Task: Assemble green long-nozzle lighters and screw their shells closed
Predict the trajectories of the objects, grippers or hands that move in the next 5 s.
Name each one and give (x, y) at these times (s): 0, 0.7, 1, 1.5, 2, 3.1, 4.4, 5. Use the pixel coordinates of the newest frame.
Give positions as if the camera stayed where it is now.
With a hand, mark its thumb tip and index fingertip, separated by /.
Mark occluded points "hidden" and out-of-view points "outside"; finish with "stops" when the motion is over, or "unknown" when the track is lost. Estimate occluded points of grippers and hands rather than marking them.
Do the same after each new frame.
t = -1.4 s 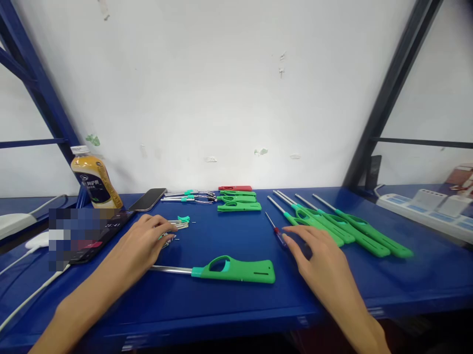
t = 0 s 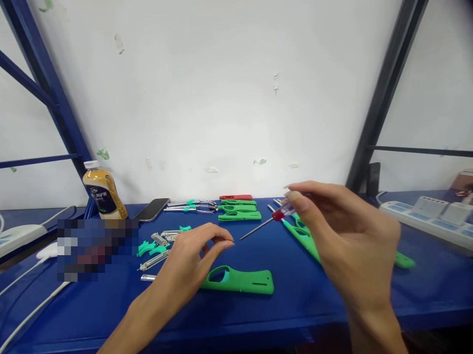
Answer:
green long-nozzle lighter: (221, 278) (221, 278) (221, 278) (221, 278) (221, 278) (216, 275) (204, 275) (203, 277)
small screwdriver with red and purple handle: (276, 215) (263, 219) (263, 220) (263, 224) (274, 236) (271, 243) (258, 235) (260, 236)
tiny screw: (234, 244) (236, 242) (237, 243) (241, 245) (261, 258) hidden hidden hidden
left hand: (228, 238)/(232, 245) (232, 242)/(238, 246) (233, 244)/(238, 246) (236, 247)/(244, 250) (255, 258)/(261, 267) (259, 286)/(268, 274) (249, 273)/(254, 263) (249, 274)/(254, 264)
right hand: (291, 197)/(290, 191) (275, 202)/(270, 197) (275, 203)/(270, 199) (276, 208)/(266, 201) (276, 223)/(266, 218) (271, 233)/(251, 221) (253, 220)/(240, 218) (251, 222)/(246, 224)

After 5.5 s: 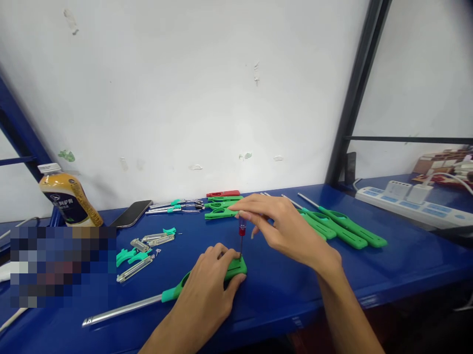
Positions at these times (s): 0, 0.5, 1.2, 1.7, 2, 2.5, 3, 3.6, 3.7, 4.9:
small screwdriver with red and purple handle: (242, 232) (249, 239) (246, 247) (244, 247) (248, 249) (242, 247) (242, 248) (243, 248) (243, 247) (245, 243)
left hand: (238, 272)/(243, 261) (242, 267)/(244, 267) (239, 262)/(245, 278) (238, 263)/(243, 276) (241, 265)/(243, 276) (237, 263)/(243, 274) (236, 264)/(243, 275) (238, 264)/(244, 276) (238, 265)/(244, 276) (239, 265)/(245, 271)
right hand: (241, 212)/(227, 216) (227, 220)/(266, 225) (225, 228)/(243, 241) (229, 220)/(246, 234) (230, 221)/(268, 230) (233, 219)/(245, 234) (235, 219)/(233, 232) (235, 218)/(231, 235) (232, 223)/(235, 236) (229, 226)/(247, 229)

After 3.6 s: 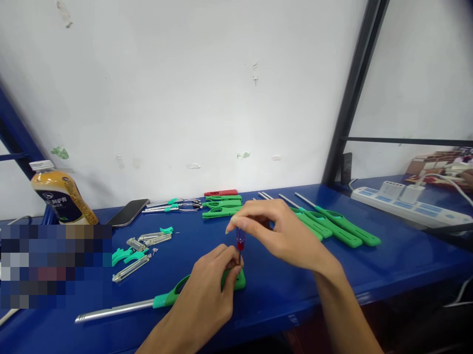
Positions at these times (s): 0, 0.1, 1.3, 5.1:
green long-nozzle lighter: (182, 288) (182, 288) (181, 288) (278, 244)
green lighter shell cover half: (223, 211) (223, 211) (223, 211) (212, 220)
left hand: (235, 263)/(240, 275) (234, 264)/(241, 275) (235, 264)/(242, 270) (124, 236)/(131, 224)
right hand: (232, 217)/(228, 233) (229, 222)/(232, 235) (226, 225)/(244, 227) (220, 229)/(220, 220)

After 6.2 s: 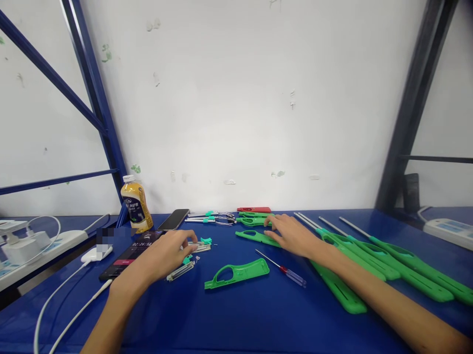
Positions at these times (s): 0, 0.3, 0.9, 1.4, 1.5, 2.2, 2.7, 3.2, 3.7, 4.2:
green lighter shell base half: (257, 237) (259, 238) (259, 238) (258, 237) (258, 236) (257, 237) (261, 239) (255, 234) (249, 275) (271, 320)
metal nozzle tube with teal collar and wires: hidden hidden hidden hidden hidden hidden hidden (207, 213) (207, 207) (206, 316)
left hand: (196, 243)/(197, 245) (195, 234)/(196, 234) (197, 239)/(198, 243) (195, 238)/(198, 243) (194, 237)/(198, 243) (203, 219)/(203, 212) (204, 225)/(204, 218) (204, 225)/(205, 216) (200, 215)/(200, 211) (170, 324)/(192, 313)
right hand: (265, 235)/(264, 225) (268, 227)/(267, 217) (266, 234)/(264, 224) (262, 239)/(262, 233) (262, 241)/(261, 236) (264, 244)/(260, 233) (265, 245)/(261, 235) (270, 237)/(259, 237) (264, 282)/(255, 282) (279, 334)/(270, 330)

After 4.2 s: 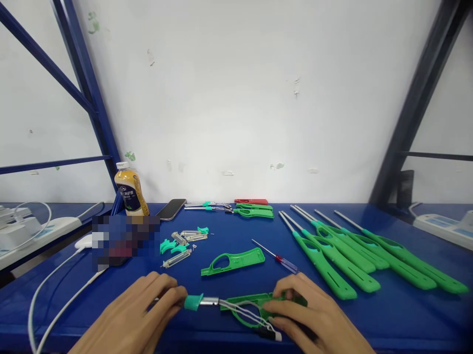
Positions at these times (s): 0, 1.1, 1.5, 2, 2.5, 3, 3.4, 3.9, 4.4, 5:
metal nozzle tube with teal collar and wires: (201, 301) (216, 305) stops
teal plastic trigger: (166, 245) (166, 245) (166, 245) (166, 245) (166, 245) (166, 245) (166, 245) (172, 245) (247, 303) (259, 305)
left hand: (166, 309)/(188, 299) (205, 315)/(218, 291) (209, 306)/(229, 302) (204, 304)/(228, 302) (195, 306)/(230, 298) (202, 310)/(227, 291) (172, 257)/(175, 254) (176, 244)/(172, 251) (223, 288)/(230, 303) (237, 294)/(246, 312)
right hand: (272, 317)/(263, 314) (275, 317)/(268, 303) (276, 319)/(267, 308) (275, 317)/(267, 309) (276, 315)/(271, 310) (275, 312)/(275, 317) stops

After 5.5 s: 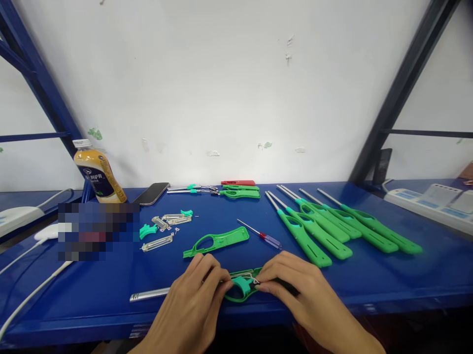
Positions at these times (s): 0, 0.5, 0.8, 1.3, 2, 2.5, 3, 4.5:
teal plastic trigger: (242, 284) (242, 281) (243, 279) (243, 279) (242, 277) (241, 272) (240, 272) (239, 279)
left hand: (223, 276)/(231, 289) (225, 270)/(232, 284) (227, 271)/(233, 282) (227, 271)/(233, 280) (226, 273)/(236, 274) (211, 275)/(223, 273) (220, 268)/(230, 276) (222, 270)/(234, 268)
right hand: (258, 284)/(257, 290) (262, 280)/(257, 290) (262, 279)/(256, 285) (264, 277)/(255, 284) (242, 282)/(237, 277) (245, 277)/(236, 269) (244, 278)/(236, 270) (259, 277)/(251, 271)

